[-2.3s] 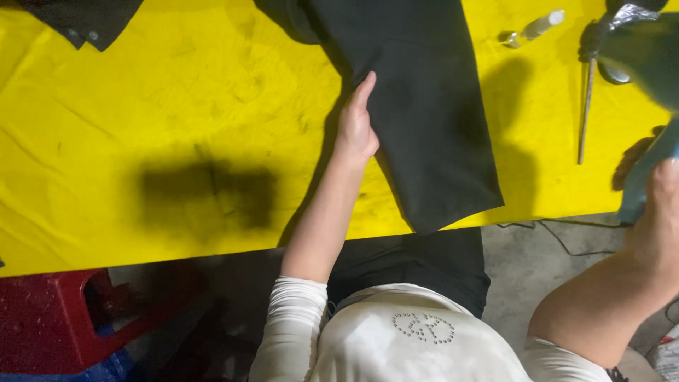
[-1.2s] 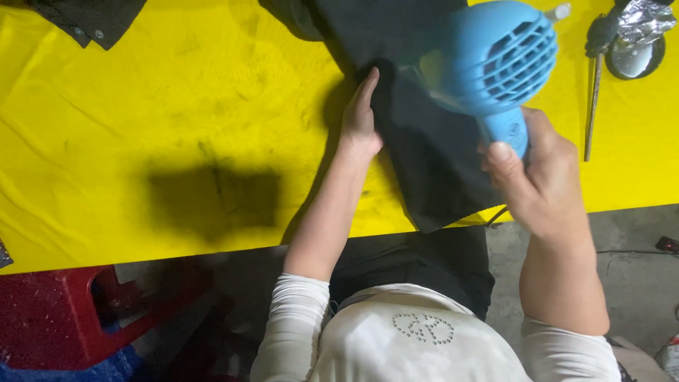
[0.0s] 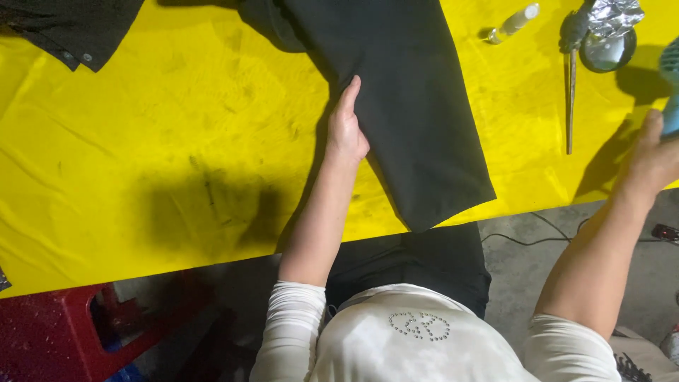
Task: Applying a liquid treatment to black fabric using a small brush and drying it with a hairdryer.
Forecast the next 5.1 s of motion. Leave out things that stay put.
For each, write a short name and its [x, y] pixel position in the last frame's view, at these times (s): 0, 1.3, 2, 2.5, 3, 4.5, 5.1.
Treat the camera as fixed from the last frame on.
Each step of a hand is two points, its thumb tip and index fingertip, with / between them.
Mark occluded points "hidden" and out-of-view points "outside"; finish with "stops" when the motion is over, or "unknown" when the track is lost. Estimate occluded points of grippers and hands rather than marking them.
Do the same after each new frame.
small brush with dark padded head: [572, 81] [665, 2] [653, 0] [365, 88] [371, 84] [358, 34] [436, 62]
left hand: [356, 76]/[369, 73] [359, 74]/[373, 73] [358, 73]/[371, 75] [339, 83]/[352, 78] [337, 82]/[346, 82] [351, 87]/[333, 54] [350, 88]/[330, 56]
right hand: [653, 111]/[678, 114] [667, 42]/[669, 22] [659, 41]/[658, 20] [408, 125]/[393, 104] [419, 121]/[396, 91] [399, 83]/[381, 47] [455, 119]/[445, 84]

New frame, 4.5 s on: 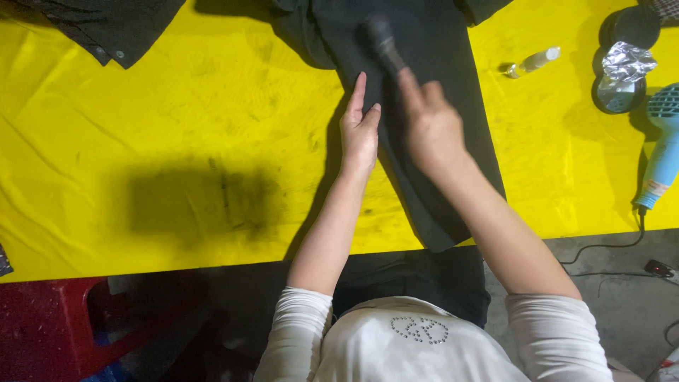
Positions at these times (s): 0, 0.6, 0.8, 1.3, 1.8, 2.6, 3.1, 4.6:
small brush with dark padded head: [394, 59] [459, 91] [464, 86] [430, 94] [420, 131] [536, 131] [590, 127] [584, 134]
small clear spray bottle: [534, 63] [534, 63] [534, 63] [534, 63] [534, 63] [534, 63] [534, 63] [460, 107]
right hand: [423, 107]/[410, 72] [473, 145]/[466, 111] [474, 144]/[466, 110] [461, 140]/[445, 109] [463, 170]/[447, 145] [552, 173]/[554, 151] [589, 163]/[608, 143] [453, 134]/[456, 71]

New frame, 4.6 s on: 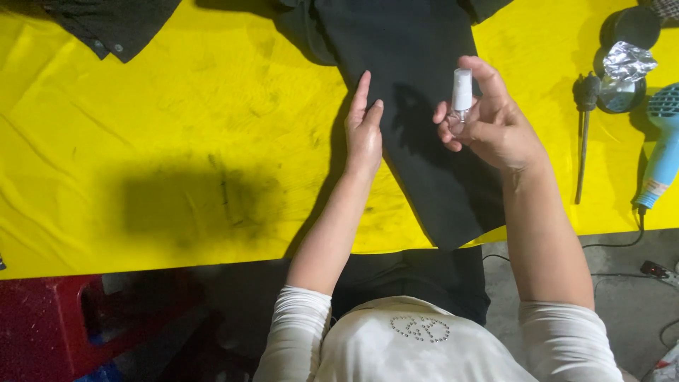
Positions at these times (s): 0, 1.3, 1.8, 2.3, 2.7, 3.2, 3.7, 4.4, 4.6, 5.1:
small clear spray bottle: [460, 104] [447, 24] [465, 45] [404, 83] [475, 51] [441, 57] [559, 49] [551, 53] stops
black trousers: [416, 95] [416, 95] [416, 95] [416, 95] [416, 95] [416, 95] [416, 95] [420, 101] [404, 119] [400, 143]
left hand: [381, 99]/[370, 73] [377, 103]/[363, 74] [375, 100]/[363, 72] [373, 103]/[341, 76] [376, 101]/[351, 79] [377, 102]/[353, 80] [379, 102]/[354, 78] [377, 103]/[351, 78] [374, 123]/[351, 94] [376, 185]/[364, 154]
right hand: [454, 130]/[457, 67] [432, 41]/[431, 4] [471, 54]/[469, 9] [411, 92]/[403, 60] [454, 67]/[476, 27] [437, 74]/[447, 34] [545, 49]/[570, 38] [480, 154]/[491, 125] [462, 191]/[465, 156] [481, 253]/[477, 219]

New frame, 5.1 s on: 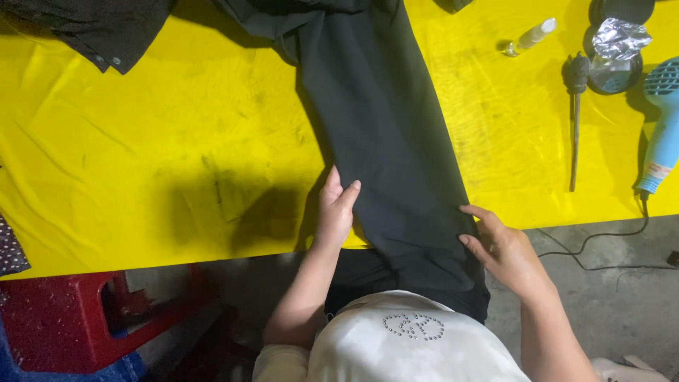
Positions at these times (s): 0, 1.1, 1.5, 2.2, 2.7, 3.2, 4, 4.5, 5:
light blue hairdryer: [666, 102] [666, 102] [666, 102] [666, 102] [666, 102] [666, 102] [666, 102] [666, 102] [662, 129]
small brush with dark padded head: [576, 117] [660, 79] [671, 22] [658, 29] [582, 106] [590, 113] [613, 67] [589, 71] [589, 71]
black trousers: [384, 138] [378, 111] stops
left hand: [359, 180]/[347, 150] [336, 114]/[325, 87] [330, 114]/[321, 89] [327, 111]/[321, 86] [329, 114]/[320, 89] [330, 114]/[322, 89] [333, 116]/[323, 89] [334, 115]/[325, 90] [329, 116]/[319, 89]
right hand: [467, 245]/[462, 211] [651, 120]/[652, 112] outside [673, 39]/[660, 36] [585, 159]/[588, 132] [582, 158]/[596, 135] [608, 114]/[609, 79] [596, 96]/[610, 76] [650, 147]/[651, 153]

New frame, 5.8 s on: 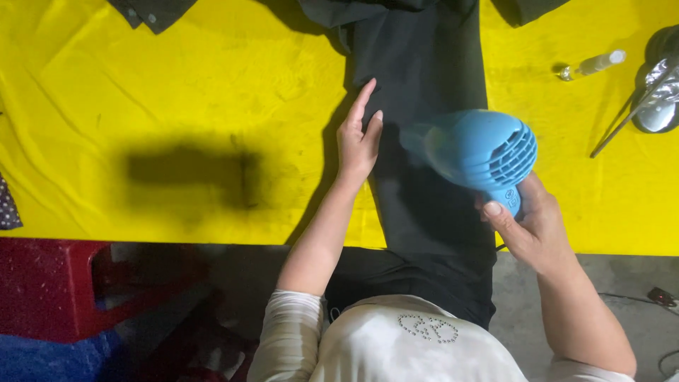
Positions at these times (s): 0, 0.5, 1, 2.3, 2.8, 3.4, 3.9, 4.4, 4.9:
light blue hairdryer: [484, 154] [500, 151] [539, 154] outside outside stops
black trousers: [422, 101] [422, 101] [422, 101] [422, 101] [429, 117] [419, 140] [415, 141] [428, 111] [432, 122]
left hand: [380, 111]/[376, 85] [381, 111]/[378, 85] [381, 112]/[378, 86] [383, 112]/[382, 85] [389, 121]/[400, 105] [376, 167]/[383, 145] [369, 93]/[324, 57] [363, 25]/[356, 4] [369, 65]/[338, 29]
right hand: [484, 207]/[484, 181] [494, 201]/[498, 181] [536, 214]/[539, 186] [653, 162]/outside [485, 186]/[488, 157] [483, 224]/[477, 204] [468, 120]/[476, 102] [492, 5]/[486, 7] [515, 67]/[522, 56]

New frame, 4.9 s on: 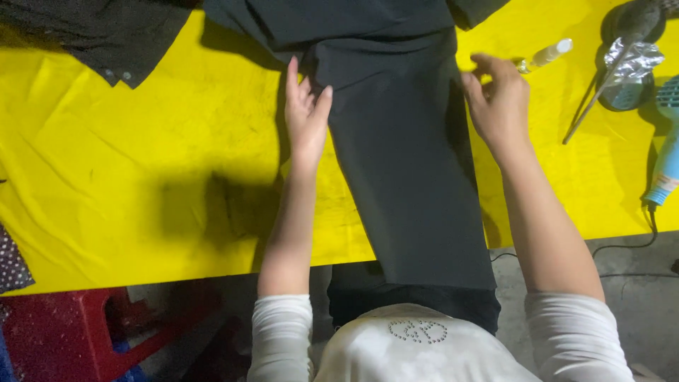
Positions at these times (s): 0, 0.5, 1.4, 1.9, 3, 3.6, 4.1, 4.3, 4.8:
small brush with dark padded head: [603, 85] [612, 74] [659, 61] [650, 57] [387, 191] [374, 173] [385, 205] [427, 189] [434, 187]
left hand: [328, 89]/[293, 60] [345, 129]/[304, 97] [344, 134]/[314, 104] [348, 137]/[318, 105] [343, 138]/[306, 101] [337, 139]/[303, 101] [341, 138]/[307, 101] stops
right hand: [465, 71]/[471, 59] [589, 105]/[615, 102] [655, 98]/[656, 80] [645, 95]/[651, 71] [417, 233]/[405, 212] [405, 217]/[391, 195] [417, 248]/[405, 226] [451, 236]/[438, 210] [453, 233]/[443, 210]

